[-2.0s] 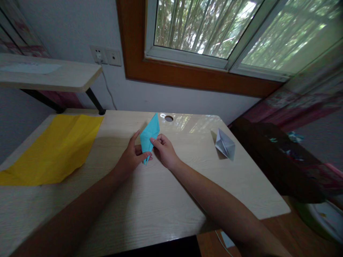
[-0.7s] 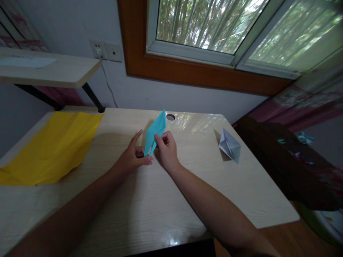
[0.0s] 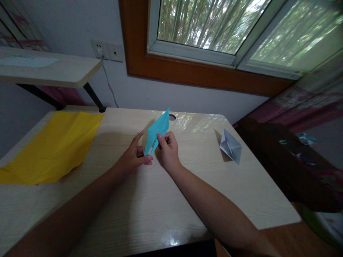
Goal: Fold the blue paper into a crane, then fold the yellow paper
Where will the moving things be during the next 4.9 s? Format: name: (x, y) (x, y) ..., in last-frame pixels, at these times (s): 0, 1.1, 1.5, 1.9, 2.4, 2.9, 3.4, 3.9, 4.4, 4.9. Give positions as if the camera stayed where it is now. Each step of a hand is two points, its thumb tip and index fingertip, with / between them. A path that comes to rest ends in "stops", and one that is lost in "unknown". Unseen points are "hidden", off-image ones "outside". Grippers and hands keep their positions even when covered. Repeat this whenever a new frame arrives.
folded blue origami paper: (157, 131) (151, 133) stops
left hand: (153, 158)/(142, 132) (152, 155)/(145, 141) (147, 146)/(146, 147) (147, 147)/(142, 151) (146, 145)/(142, 151) (146, 145)/(142, 148) stops
right hand: (159, 135)/(162, 141) (151, 140)/(155, 141) (151, 139)/(157, 139) (149, 140)/(152, 141) (148, 142)/(154, 138) (149, 141)/(155, 137) (147, 142)/(153, 138) (147, 143)/(151, 138) (146, 144)/(152, 140) (148, 142)/(154, 139)

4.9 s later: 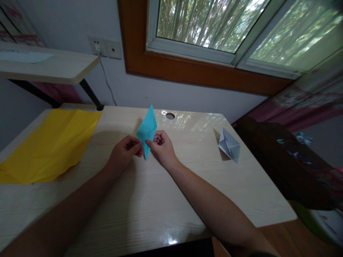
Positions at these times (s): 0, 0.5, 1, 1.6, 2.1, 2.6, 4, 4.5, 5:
folded blue origami paper: (147, 131) (147, 131) (144, 130) (144, 132) (137, 130) (126, 127) (122, 127) stops
left hand: (143, 144)/(139, 145) (146, 146)/(141, 144) (146, 146)/(142, 147) (146, 147)/(143, 151) (143, 144)/(141, 146) (138, 139)/(137, 142) (133, 136)/(131, 139) stops
right hand: (146, 141)/(153, 137) (145, 142)/(152, 138) (145, 141)/(150, 141) (146, 140)/(150, 144) (147, 140)/(148, 144) (137, 150)/(139, 152) (137, 152)/(137, 156) (139, 150)/(137, 154) (141, 145)/(136, 153)

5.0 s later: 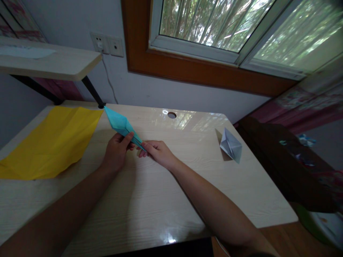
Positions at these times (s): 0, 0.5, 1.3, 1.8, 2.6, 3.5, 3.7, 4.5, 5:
folded blue origami paper: (122, 126) (125, 126) (128, 129) (128, 128) (120, 127) (123, 129) (121, 129) (125, 125) (119, 124)
left hand: (133, 133)/(132, 138) (137, 135)/(136, 140) (131, 131)/(127, 139) (123, 127)/(126, 139) (131, 131)/(135, 133) (129, 129)/(134, 131) (127, 128)/(132, 130) (135, 134)/(140, 136) (132, 132)/(137, 133)
right hand: (142, 144)/(137, 151) (140, 144)/(137, 152) (139, 151)/(137, 158) (139, 150)/(138, 157) (139, 148)/(138, 159) (137, 152)/(137, 160) (137, 153)/(137, 160) (141, 149)/(137, 155) (140, 151)/(138, 156)

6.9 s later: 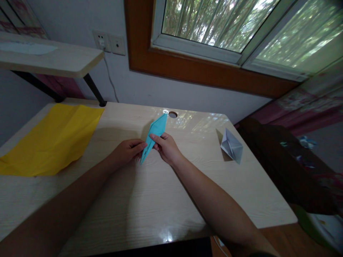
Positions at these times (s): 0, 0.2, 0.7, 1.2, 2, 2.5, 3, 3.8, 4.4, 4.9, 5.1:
folded blue origami paper: (155, 134) (158, 132) (160, 132) (162, 131) (165, 130) stops
left hand: (148, 144)/(145, 153) (148, 146)/(144, 157) (149, 152)/(146, 159) (149, 152)/(146, 160) (148, 153)/(147, 158) (148, 150)/(148, 157) (151, 151)/(147, 157) (150, 151)/(148, 157) (152, 155)/(149, 159) stops
right hand: (151, 135)/(154, 140) (154, 132)/(157, 138) (156, 131)/(158, 138) (158, 130)/(160, 137) (161, 130)/(162, 136) (162, 129)/(163, 136) (159, 131)/(160, 137) (162, 129)/(163, 135) stops

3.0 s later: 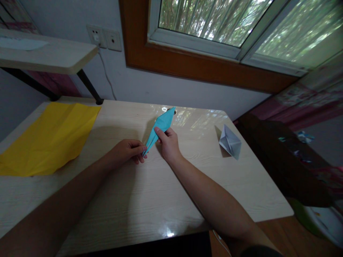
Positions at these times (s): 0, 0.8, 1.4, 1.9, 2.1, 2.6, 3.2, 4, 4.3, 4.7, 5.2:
left hand: (149, 148)/(145, 154) (148, 148)/(146, 154) (150, 152)/(147, 157) (149, 152)/(148, 156) (149, 151)/(149, 156) (148, 151)/(148, 157) (148, 147)/(148, 154) (149, 154)/(148, 160) (149, 157)/(148, 162) (146, 157)/(143, 163) (152, 153)/(150, 159)

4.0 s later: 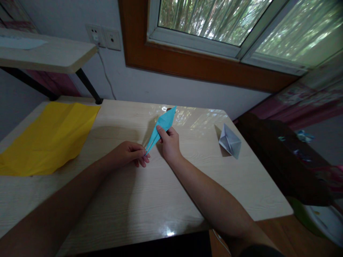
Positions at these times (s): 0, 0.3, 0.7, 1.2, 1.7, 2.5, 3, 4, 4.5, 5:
folded blue origami paper: (161, 127) (163, 127) (163, 127) (155, 131) (155, 131) (146, 132) (143, 136) stops
left hand: (149, 154)/(148, 159) (149, 156)/(148, 162) (146, 157)/(143, 163) (152, 153)/(150, 159) (151, 151)/(151, 159) (144, 139)/(137, 130) (141, 136)/(139, 132) (140, 135)/(135, 133) (141, 136)/(133, 128) (142, 137)/(136, 129)
right hand: (158, 126)/(160, 133) (160, 125)/(161, 132) (160, 125)/(161, 132) (151, 131)/(153, 137) (152, 130)/(153, 137) (149, 133)/(153, 128) (146, 136)/(147, 132) (150, 137)/(146, 137) (147, 135)/(152, 128) (143, 138)/(151, 127)

